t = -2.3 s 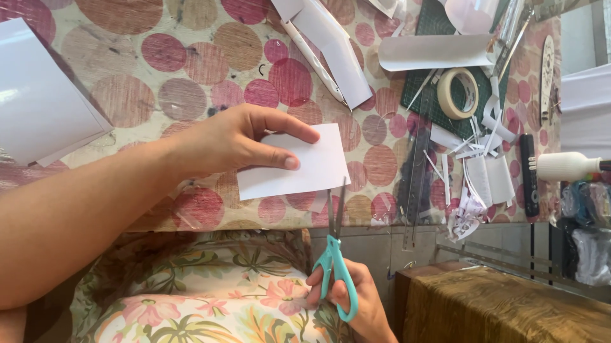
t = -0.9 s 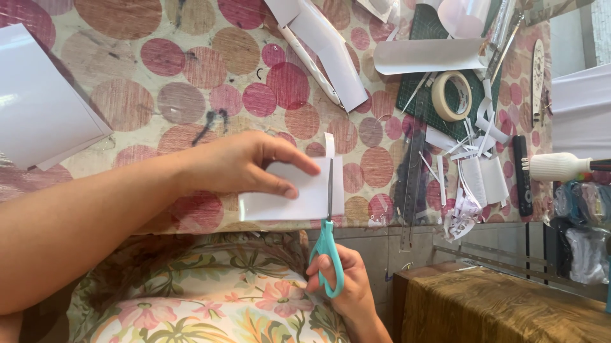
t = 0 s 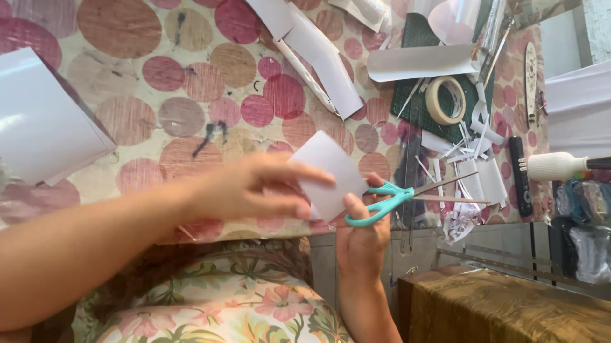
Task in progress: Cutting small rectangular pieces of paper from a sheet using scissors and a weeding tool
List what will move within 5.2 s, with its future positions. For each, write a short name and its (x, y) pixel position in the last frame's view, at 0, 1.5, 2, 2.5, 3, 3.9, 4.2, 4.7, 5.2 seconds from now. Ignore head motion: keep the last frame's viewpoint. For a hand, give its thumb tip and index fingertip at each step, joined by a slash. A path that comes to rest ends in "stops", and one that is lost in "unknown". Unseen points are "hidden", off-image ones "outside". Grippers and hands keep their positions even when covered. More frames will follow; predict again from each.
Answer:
turquoise-handled scissors: (406, 195) (329, 241) (329, 240) (326, 240) (327, 233) (367, 215) (376, 218) (372, 219) (347, 233)
white paper card: (325, 176) (301, 170) (301, 172) (301, 171) (303, 188) (305, 201) (301, 203) (303, 203) (291, 187)
left hand: (304, 207)/(330, 172) (298, 188)/(310, 164) (298, 186)/(311, 161) (299, 189)/(312, 162) (301, 207)/(317, 180) (303, 220)/(318, 152) (299, 219)/(315, 123) (299, 214)/(313, 121) (298, 169)/(310, 168)
right hand: (348, 197)/(371, 178) (329, 278)/(311, 286) (329, 276)/(311, 287) (318, 270)/(313, 291) (315, 262)/(311, 280) (346, 246)/(328, 233) (323, 240)/(330, 221) (318, 242)/(328, 222) (344, 268)/(323, 265)

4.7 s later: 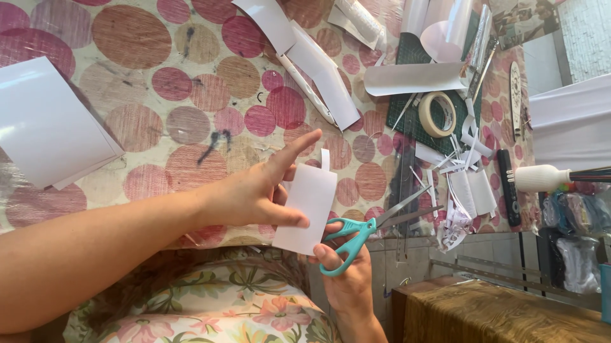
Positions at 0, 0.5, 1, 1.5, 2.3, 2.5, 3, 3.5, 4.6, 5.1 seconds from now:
turquoise-handled scissors: (370, 226) (346, 239) (333, 255) (331, 251) (328, 244) (324, 238) (366, 215) (365, 192) (359, 199) (359, 199)
white paper card: (305, 210) (295, 194) (290, 203) (287, 206) (283, 214) (282, 218) (255, 269) outside outside outside
left hand: (303, 219)/(317, 131) (302, 177)/(312, 176) (303, 190)/(314, 188) (302, 199)/(316, 193) (299, 206)/(313, 193) (299, 210)/(311, 193) (271, 263)/(282, 242) outside/(113, 341) outside outside/(64, 338)
right hand: (319, 247)/(328, 229) (344, 273)/(323, 271) (334, 292)/(318, 295) (330, 287)/(321, 294) (320, 275)/(319, 287) (315, 266)/(314, 282) (347, 244)/(340, 238) (363, 218)/(374, 219) (324, 274)/(333, 268) (322, 281)/(333, 274)

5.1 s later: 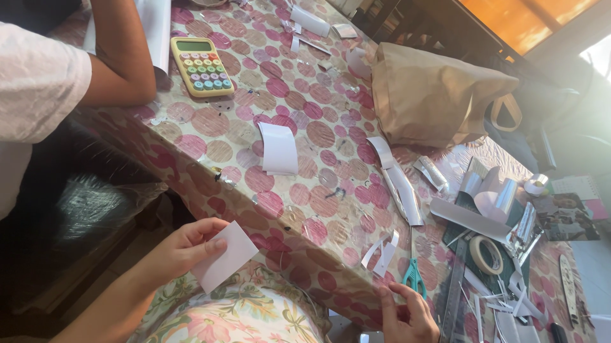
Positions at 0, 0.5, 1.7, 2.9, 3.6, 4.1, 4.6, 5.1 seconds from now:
white paper card: (224, 256) (224, 257) (229, 253) (314, 244) (279, 239) (302, 240) (353, 215) (404, 180)
bunch of white paper offcuts: (382, 254) (382, 254) (382, 254) (344, 241) (388, 258) (497, 302) hidden hidden
left hand: (224, 243)/(236, 237) (224, 243)/(235, 237) (229, 238)/(239, 233) (313, 240)/(308, 229) (278, 238)/(277, 221) (298, 238)/(296, 220) (324, 220)/(318, 200) (277, 156)/(267, 125)
right hand: (383, 289)/(392, 287) (382, 291)/(390, 290) (383, 291)/(390, 291) (370, 248)/(377, 234) (421, 268)/(425, 256) (488, 301)/(504, 298) (389, 223)/(382, 214) (412, 192)/(423, 185)

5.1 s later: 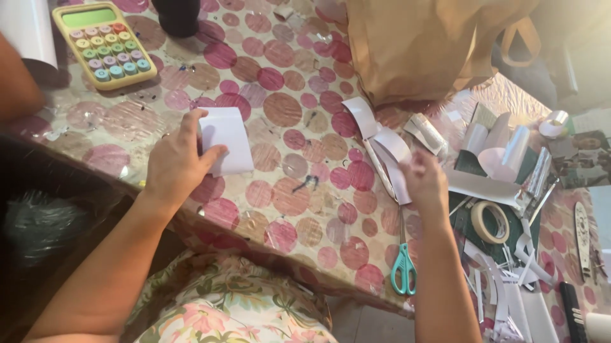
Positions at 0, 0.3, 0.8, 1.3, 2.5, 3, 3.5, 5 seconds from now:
turquoise-handled scissors: (403, 249) (403, 247) (407, 260) (378, 305) (331, 308) (330, 305) stops
white paper card: (224, 140) (201, 138) (279, 215) (301, 238) (296, 229) (298, 232) (297, 229) (306, 247)
left hand: (224, 149)/(204, 112) (197, 148)/(184, 121) (275, 233)/(280, 199) (295, 255)/(296, 208) (294, 245)/(283, 199) (297, 244)/(286, 203) (297, 244)/(285, 199) (306, 272)/(300, 216)
right hand: (400, 163)/(415, 153) (391, 255)/(408, 256) (407, 290)/(412, 292) outside/(373, 327) outside (330, 339)/outside (329, 338)/outside (324, 330)/outside

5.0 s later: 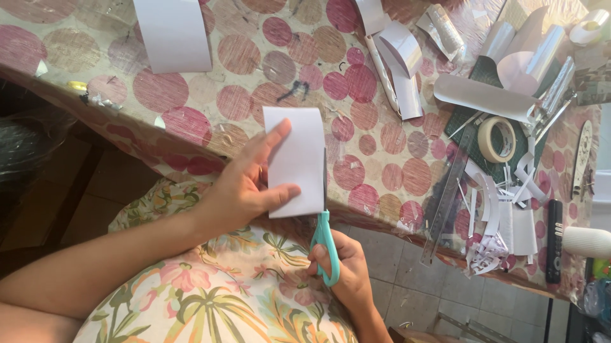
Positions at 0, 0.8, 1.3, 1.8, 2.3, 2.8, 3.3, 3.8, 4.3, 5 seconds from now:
turquoise-handled scissors: (324, 218) (331, 213) (336, 207) (404, 189) (397, 199) (335, 255) (331, 243) (331, 239) (340, 218) (400, 197)
white paper card: (295, 162) (304, 180) (308, 195) (305, 192) (294, 210) (282, 180) (289, 198) (290, 198) (288, 205) (316, 183)
left hand: (294, 188)/(287, 123) (299, 211)/(302, 146) (301, 225)/(309, 162) (284, 220)/(311, 203) (286, 234)/(308, 210) (266, 201)/(293, 171) (276, 217)/(305, 192) (278, 220)/(309, 196) (285, 222)/(313, 200) (301, 231)/(318, 204)
right hand: (315, 247)/(313, 260) (314, 241)/(313, 252) (314, 247)/(310, 235) (348, 198)/(371, 181) (344, 209)/(365, 192) (337, 288)/(325, 292) (330, 278)/(322, 281) (322, 271)/(329, 281) (331, 251)/(331, 253) (340, 201)/(371, 185)

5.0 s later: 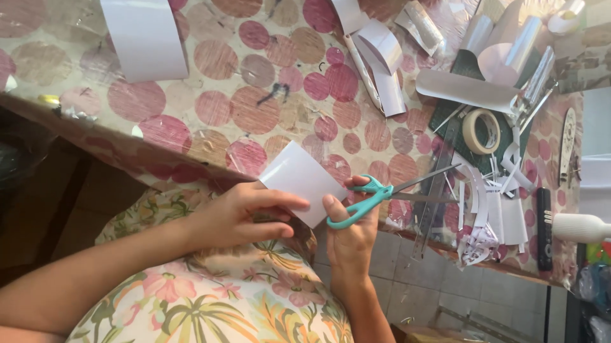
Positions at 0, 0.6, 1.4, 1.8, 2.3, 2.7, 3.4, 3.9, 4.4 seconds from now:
turquoise-handled scissors: (386, 192) (316, 232) (313, 225) (314, 225) (312, 225) (312, 224) (317, 218) (321, 206) (332, 196)
white paper card: (302, 183) (282, 144) (286, 151) (286, 151) (287, 152) (285, 152) (293, 175) (295, 188) (291, 189)
left hand: (287, 231)/(303, 204) (275, 172)/(286, 127) (281, 176)/(289, 129) (283, 177)/(289, 129) (281, 180)/(288, 131) (282, 180)/(289, 131) (289, 200)/(300, 154) (292, 213)/(305, 170) (288, 213)/(304, 173)
right hand: (326, 200)/(358, 182) (308, 268)/(299, 263) (306, 257)/(299, 268) (308, 255)/(300, 267) (307, 256)/(302, 268) (301, 255)/(304, 268) (303, 247)/(302, 263) (305, 235)/(302, 250) (326, 219)/(316, 235)

